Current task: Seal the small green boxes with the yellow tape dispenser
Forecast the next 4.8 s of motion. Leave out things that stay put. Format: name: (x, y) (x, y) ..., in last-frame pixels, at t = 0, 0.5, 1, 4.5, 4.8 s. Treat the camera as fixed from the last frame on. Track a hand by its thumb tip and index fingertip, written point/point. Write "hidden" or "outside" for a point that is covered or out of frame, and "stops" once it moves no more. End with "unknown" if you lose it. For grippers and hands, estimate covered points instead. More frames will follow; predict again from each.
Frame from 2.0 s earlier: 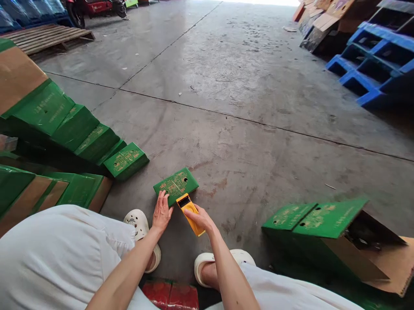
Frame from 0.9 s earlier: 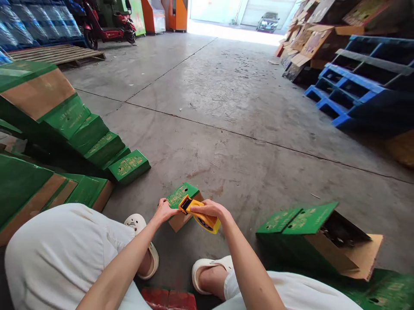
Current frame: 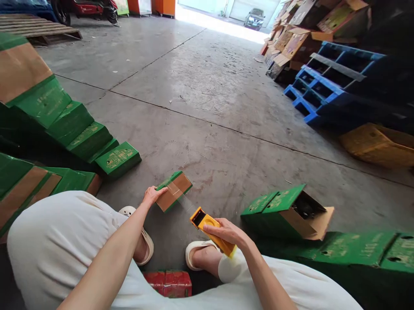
yellow tape dispenser: (212, 231) (201, 220) (190, 213) (203, 207) (202, 205)
small green box with gold print: (173, 190) (172, 187) (174, 184) (177, 198) (176, 194)
left hand: (167, 188)/(160, 190) (161, 184)/(159, 182) (168, 188)/(164, 177) (177, 194)/(170, 183) (177, 192)/(170, 180)
right hand: (202, 227)/(208, 231) (192, 217)/(200, 223) (183, 210)/(189, 213) (198, 206)/(204, 204) (197, 201)/(202, 203)

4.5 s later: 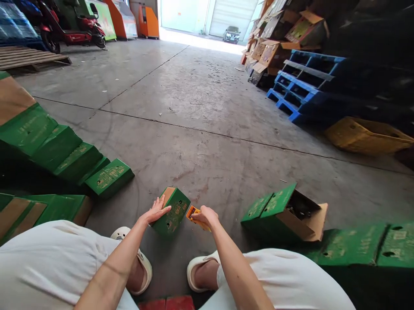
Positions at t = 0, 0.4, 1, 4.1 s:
yellow tape dispenser: (197, 217) (196, 215) (195, 214) (204, 202)
small green box with gold print: (171, 211) (170, 206) (161, 204) (185, 229)
left hand: (170, 207)/(163, 195) (170, 204)/(162, 193) (174, 224)/(170, 203) (179, 231)/(175, 232)
right hand: (193, 217)/(198, 214) (190, 211)/(196, 213) (189, 210)/(195, 211) (200, 200)/(208, 201)

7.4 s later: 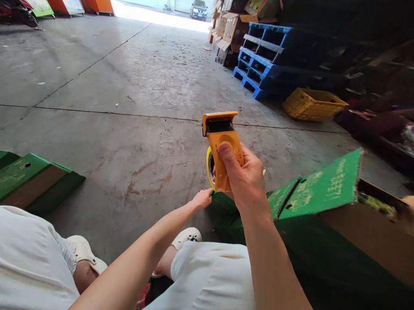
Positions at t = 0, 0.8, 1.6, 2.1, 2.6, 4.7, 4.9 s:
yellow tape dispenser: (222, 152) (221, 150) (166, 147) (166, 145) (170, 135) (151, 204) (151, 206)
small green box with flaps: (223, 205) (217, 186) (189, 175) (169, 167) (135, 183) (134, 204) (132, 204)
left hand: (213, 197)/(216, 192) (219, 189)/(219, 190) unknown
right hand: (225, 140)/(217, 144) (221, 144)/(219, 146) (157, 137)/(165, 142) (158, 131)/(169, 144) (165, 116)/(174, 133) (145, 205)/(151, 200) (145, 207)/(151, 201)

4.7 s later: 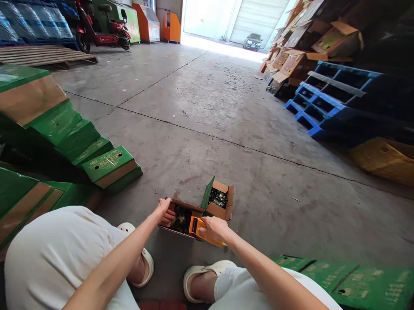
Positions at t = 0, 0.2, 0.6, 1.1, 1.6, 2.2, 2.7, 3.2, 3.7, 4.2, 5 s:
yellow tape dispenser: (205, 230) (205, 231) (206, 233) (209, 210) (195, 213) (193, 210) (195, 211) (196, 205) (199, 200) (201, 193) (197, 196)
left hand: (173, 202)/(169, 203) (171, 193)/(172, 203) (172, 206)/(173, 210) (170, 210)/(165, 198) (170, 210)/(171, 207) (171, 210)/(171, 207) (170, 212)/(170, 212) (180, 228)/(177, 209) (180, 219)/(181, 203) (180, 220)/(185, 208) (186, 226)/(188, 212)
right hand: (201, 229)/(203, 224) (201, 231)/(203, 226) (201, 232)/(203, 227) (206, 215)/(205, 198) (187, 227)/(186, 219) (183, 237)/(184, 222) (178, 238)/(184, 224) (180, 232)/(185, 216) (185, 213)/(187, 209) (197, 197)/(192, 196) (198, 212)/(192, 212)

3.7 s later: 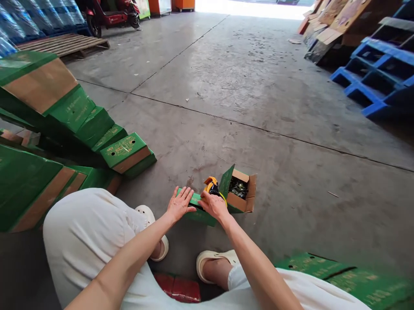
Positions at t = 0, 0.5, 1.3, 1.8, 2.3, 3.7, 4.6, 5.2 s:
left hand: (194, 207)/(195, 192) (194, 209)/(199, 197) (200, 215)/(202, 201) (202, 210)/(202, 199) (199, 223)/(199, 199) (194, 215)/(191, 193) (185, 205)/(183, 190) (185, 204)/(184, 193)
right hand: (199, 202)/(201, 198) (212, 188)/(207, 186) (213, 203)/(207, 202) (210, 205)/(205, 204) (212, 214)/(202, 200) stops

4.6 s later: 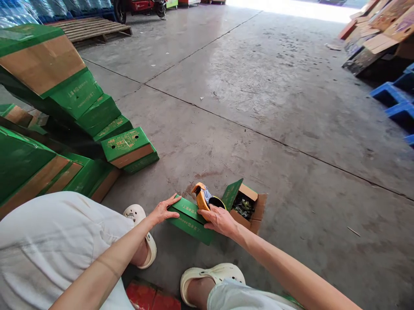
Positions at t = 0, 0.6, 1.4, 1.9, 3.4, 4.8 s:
yellow tape dispenser: (207, 199) (209, 199) (206, 198) (196, 210) (185, 219) (189, 215)
small green box with flaps: (191, 219) (191, 219) (192, 219) (192, 219) (185, 223) (179, 220)
left hand: (179, 215)/(181, 197) (180, 214)/(181, 200) (185, 229)/(186, 207) (182, 215)/(179, 199) (174, 208)/(174, 207) (161, 192)/(160, 192)
right hand: (206, 227)/(200, 214) (204, 228)/(201, 214) (203, 212)/(198, 207) (200, 221)/(194, 204) (189, 228)/(183, 215) (186, 216)/(186, 212)

